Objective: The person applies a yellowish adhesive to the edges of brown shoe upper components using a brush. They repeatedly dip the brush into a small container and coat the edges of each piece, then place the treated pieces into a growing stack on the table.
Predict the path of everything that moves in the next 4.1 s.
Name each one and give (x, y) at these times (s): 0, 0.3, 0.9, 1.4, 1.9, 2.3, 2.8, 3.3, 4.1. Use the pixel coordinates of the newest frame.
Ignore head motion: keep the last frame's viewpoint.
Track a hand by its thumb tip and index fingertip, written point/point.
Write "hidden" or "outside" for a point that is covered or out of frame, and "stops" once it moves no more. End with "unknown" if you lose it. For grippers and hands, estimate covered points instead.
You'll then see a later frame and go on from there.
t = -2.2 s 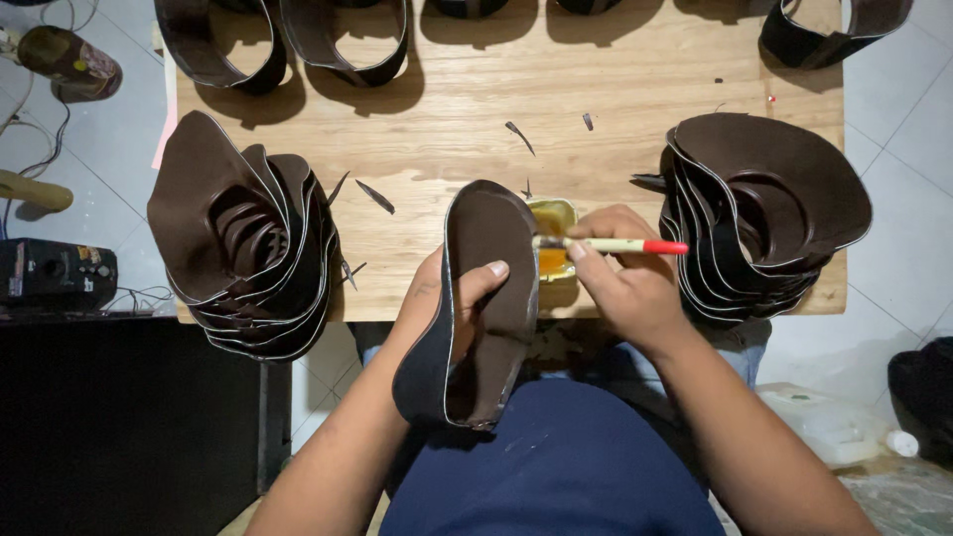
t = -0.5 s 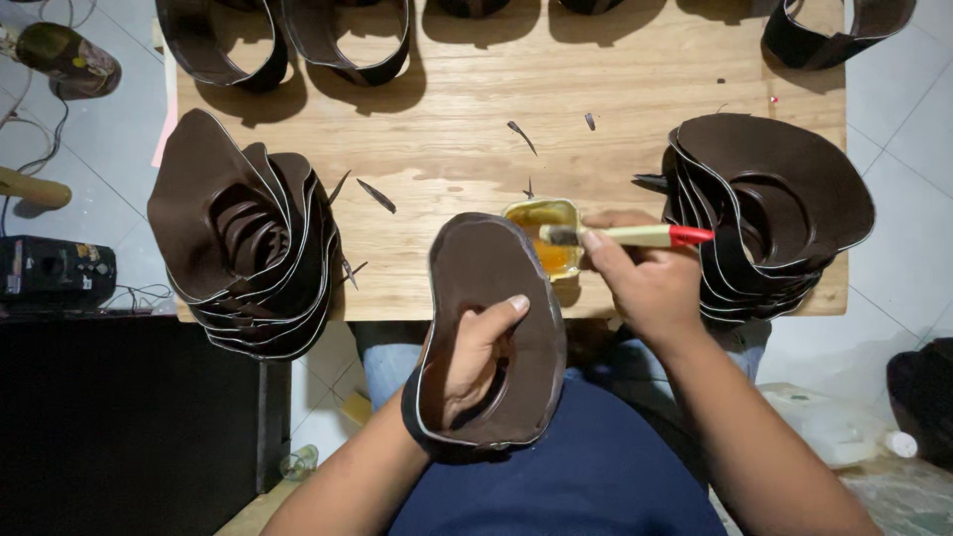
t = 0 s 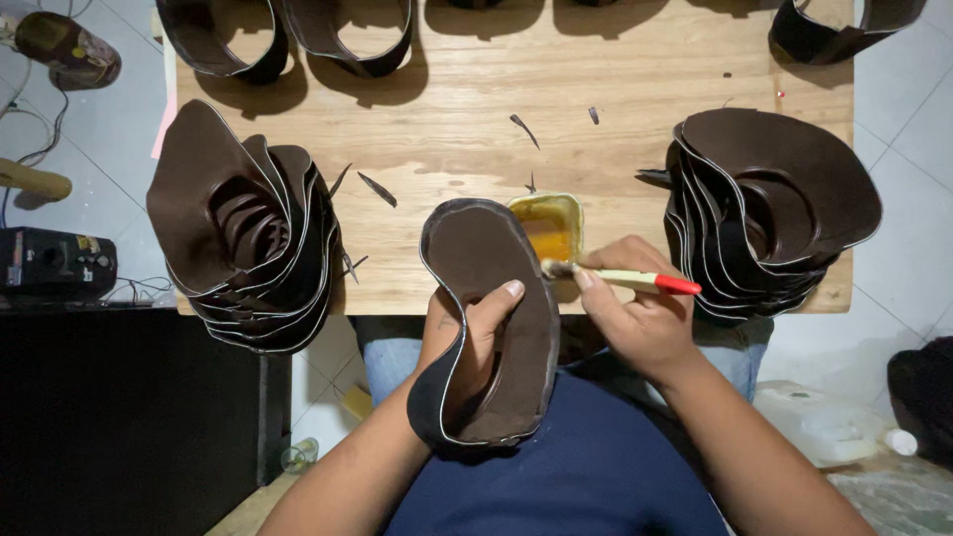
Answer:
brown and black shoe upper: (488, 316) (485, 312) (498, 316) (453, 300) (453, 262) (458, 254) (481, 150) outside outside
red-tipped glue brush: (621, 278) (624, 290) (599, 237) (645, 215) (610, 215) stops
left hand: (516, 288)/(526, 277) (512, 284)/(519, 265) (531, 295)/(537, 273) (466, 284)/(475, 287) (457, 241)/(455, 235) (467, 232)/(471, 231) (431, 206)/(449, 199) (446, 195)/(438, 214) (443, 193)/(435, 210)
right hand: (582, 277)/(582, 265) (585, 291)/(583, 280) (568, 244)/(562, 228) (622, 213)/(619, 213) (605, 251)/(618, 228) (527, 369)/(518, 317) (500, 294)/(490, 263) (486, 61)/(478, 56) (440, 70)/(467, 41)

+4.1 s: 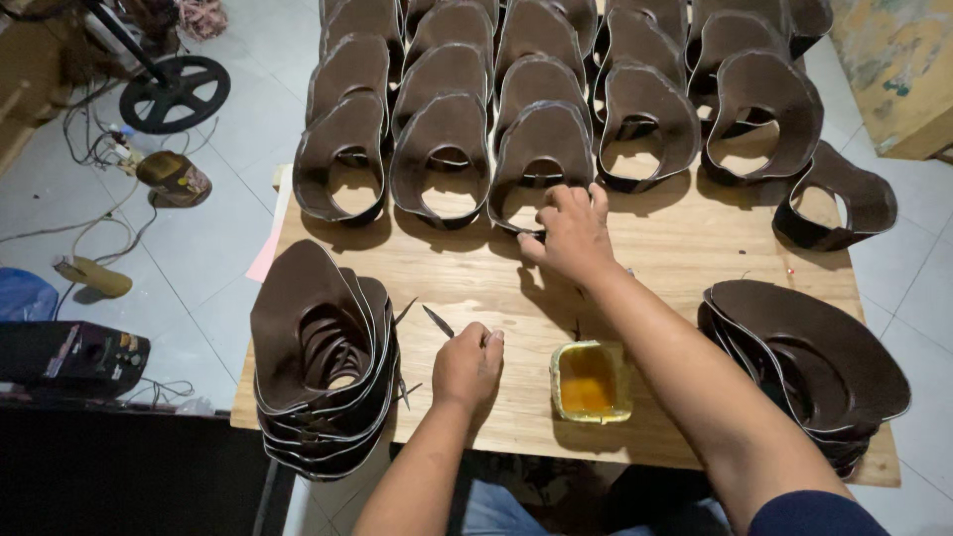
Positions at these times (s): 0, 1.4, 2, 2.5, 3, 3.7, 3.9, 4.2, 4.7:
brown and black shoe upper: (541, 161) (559, 199) stops
brown and black shoe upper: (812, 354) (812, 354) (812, 354) (812, 354) (812, 354) (812, 354) (812, 354) (798, 352) (824, 331)
left hand: (500, 330)/(489, 344) (501, 377)/(513, 374) (552, 397)/(578, 428) (554, 403)/(581, 433) (571, 413)/(591, 433) (516, 407)/(532, 440) (566, 456)/(567, 436) (535, 448)/(517, 405) (529, 426)/(528, 401)
right hand: (512, 234)/(535, 215) (575, 468)/(563, 410) outside/(556, 475) outside/(547, 452) outside/(551, 454) (606, 503)/(589, 480) (647, 474)/(682, 478) (840, 350)/(896, 329) outside

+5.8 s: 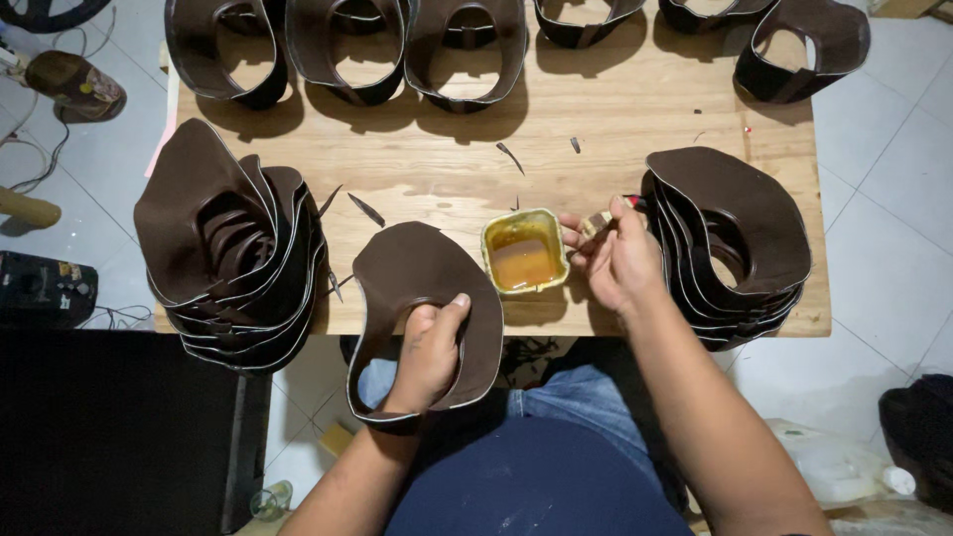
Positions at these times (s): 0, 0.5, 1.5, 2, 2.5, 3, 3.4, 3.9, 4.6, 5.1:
brown and black shoe upper: (424, 316) (433, 314) (470, 285) (464, 274) (467, 274) (460, 269) (454, 259) (467, 267) (462, 261) (459, 254)
red-tipped glue brush: (608, 216) (542, 250) (606, 233) (596, 260) (597, 249) (585, 266) (590, 271) (585, 265) (581, 289) (595, 283)
left hand: (465, 299)/(472, 329) (454, 299)/(456, 295) (504, 281)/(491, 306) (492, 261)/(496, 279) (498, 278)/(494, 279) (493, 269)/(497, 266) (489, 264)/(482, 271) (497, 271)/(500, 266) (492, 266)/(484, 273) (487, 255)/(493, 257)
right hand: (613, 192)/(591, 204) (537, 258)/(537, 244) (575, 246)/(578, 234) (567, 272)/(570, 259) (570, 258)/(570, 243) (558, 274)/(557, 261) (562, 279)/(561, 266) (557, 275)/(553, 258) (556, 292)/(552, 281) (564, 284)/(561, 270)

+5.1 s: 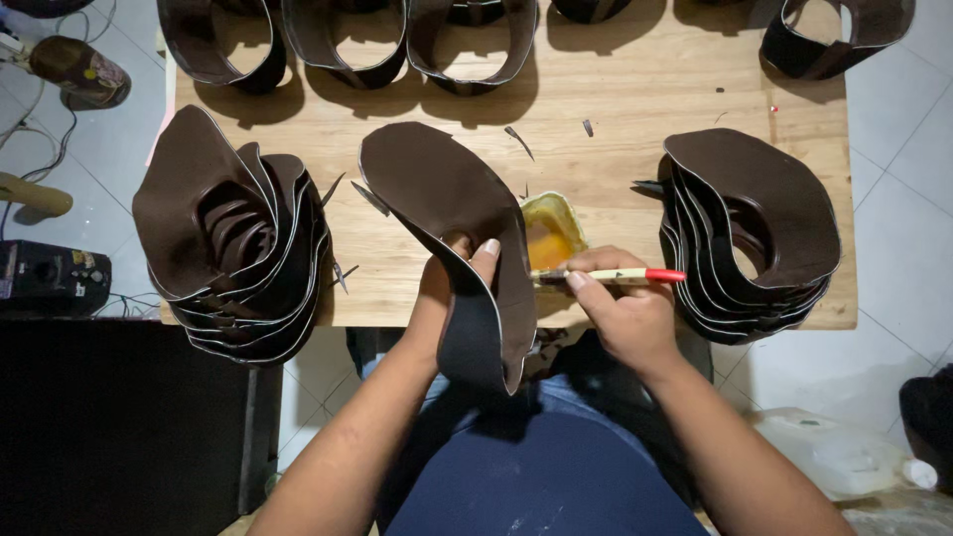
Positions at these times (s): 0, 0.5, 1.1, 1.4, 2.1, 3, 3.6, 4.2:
brown and black shoe upper: (465, 246) (476, 239) (456, 249) (412, 260) (490, 308) (463, 255) (480, 307) (528, 300)
red-tipped glue brush: (608, 275) (604, 274) (595, 275) (628, 264) (598, 286) (562, 231) (609, 255) (611, 254)
left hand: (495, 246)/(501, 248) (505, 274)/(499, 251) (485, 265)/(502, 259) (486, 266)/(482, 249) (504, 266)/(513, 244) (470, 267)/(463, 243) (494, 267)/(505, 249) (497, 261)/(509, 248)
right hand: (576, 276)/(572, 261) (570, 283)/(566, 268) (569, 275)/(565, 254) (601, 268)/(598, 258) (568, 289)/(568, 275) (546, 244)/(555, 221) (576, 264)/(575, 258) (571, 263)/(563, 238)

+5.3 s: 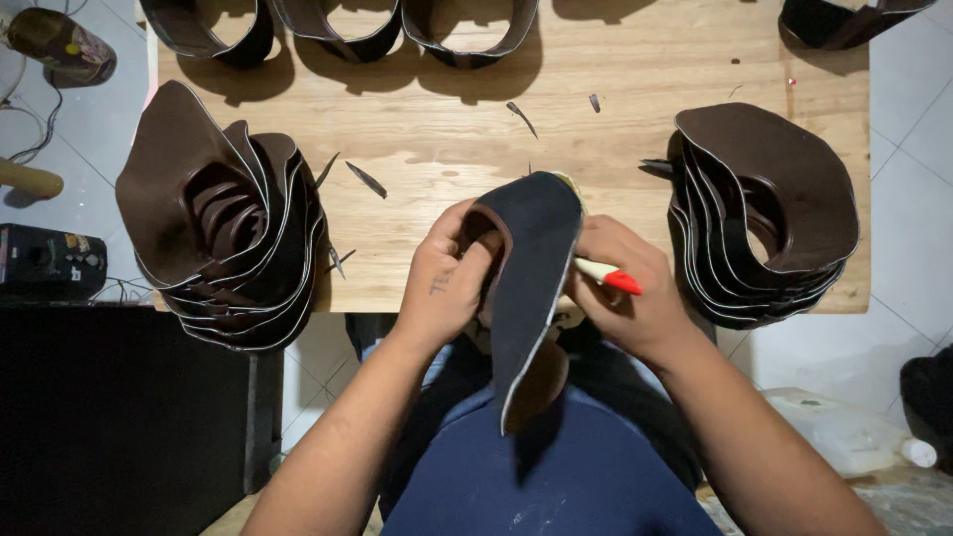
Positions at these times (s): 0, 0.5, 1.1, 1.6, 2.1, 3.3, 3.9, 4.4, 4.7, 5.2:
brown and black shoe upper: (524, 283) (472, 292) (451, 286) (456, 294) (507, 291) (474, 293) (497, 292) (488, 289) (503, 292) (485, 283)
red-tipped glue brush: (602, 272) (606, 244) (606, 233) (613, 241) (607, 261) (627, 225) (602, 242) (599, 250) stops
left hand: (491, 238)/(496, 208) (495, 251)/(501, 219) (488, 248)/(487, 206) (501, 268)/(500, 223) (499, 245)/(480, 197) (491, 240)/(494, 220) (504, 235)/(507, 217) (496, 239)/(508, 240) (515, 241)/(520, 232) (492, 236)/(503, 237)
right hand: (568, 274)/(563, 248) (566, 254)/(576, 237) (572, 241)/(572, 226) (583, 246)/(583, 231) (565, 271)/(563, 259) (586, 240)/(587, 235) (566, 254)/(565, 244) (564, 255)/(567, 242) (556, 250)/(560, 225) (566, 264)/(563, 254)

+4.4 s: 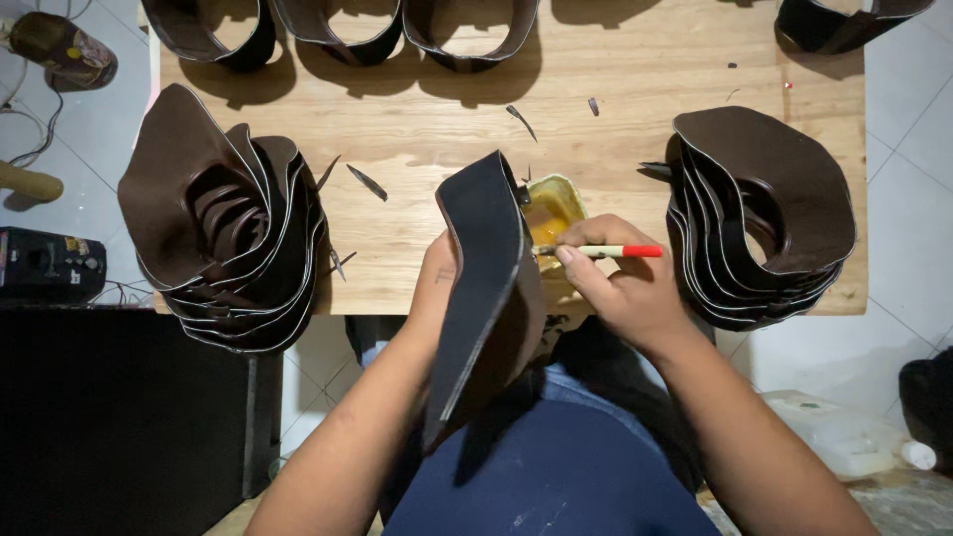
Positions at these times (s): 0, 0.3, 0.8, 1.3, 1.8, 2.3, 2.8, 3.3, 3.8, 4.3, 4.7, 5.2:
brown and black shoe upper: (488, 290) (504, 293) (485, 284) (482, 306) (491, 315) (486, 311) (479, 315) (461, 287) (483, 277) (492, 272) (470, 260) (467, 264)
red-tipped glue brush: (599, 252) (596, 258) (595, 258) (605, 252) (616, 253) (597, 253) (589, 217) (618, 210) (624, 227) (610, 222) (611, 256) (617, 261)
left hand: (496, 240)/(508, 242) (516, 242)/(520, 234) (492, 238)/(504, 239) (502, 244)/(506, 242) (525, 314)/(525, 269) (516, 296)/(513, 261) (508, 318)/(513, 272) (488, 285)/(491, 251) (515, 272)/(514, 258) (510, 263)/(519, 251) (499, 253)/(496, 229) (502, 254)/(503, 217)
right hand: (564, 256)/(567, 243) (556, 251)/(560, 227) (566, 265)/(563, 256) (573, 259)/(571, 244) (583, 261)/(579, 250) (567, 262)/(566, 251) (562, 233)/(567, 211) (588, 220)/(591, 208) (593, 230)/(585, 223) (578, 227)/(571, 224) (582, 261)/(575, 261) (585, 262)/(576, 255)

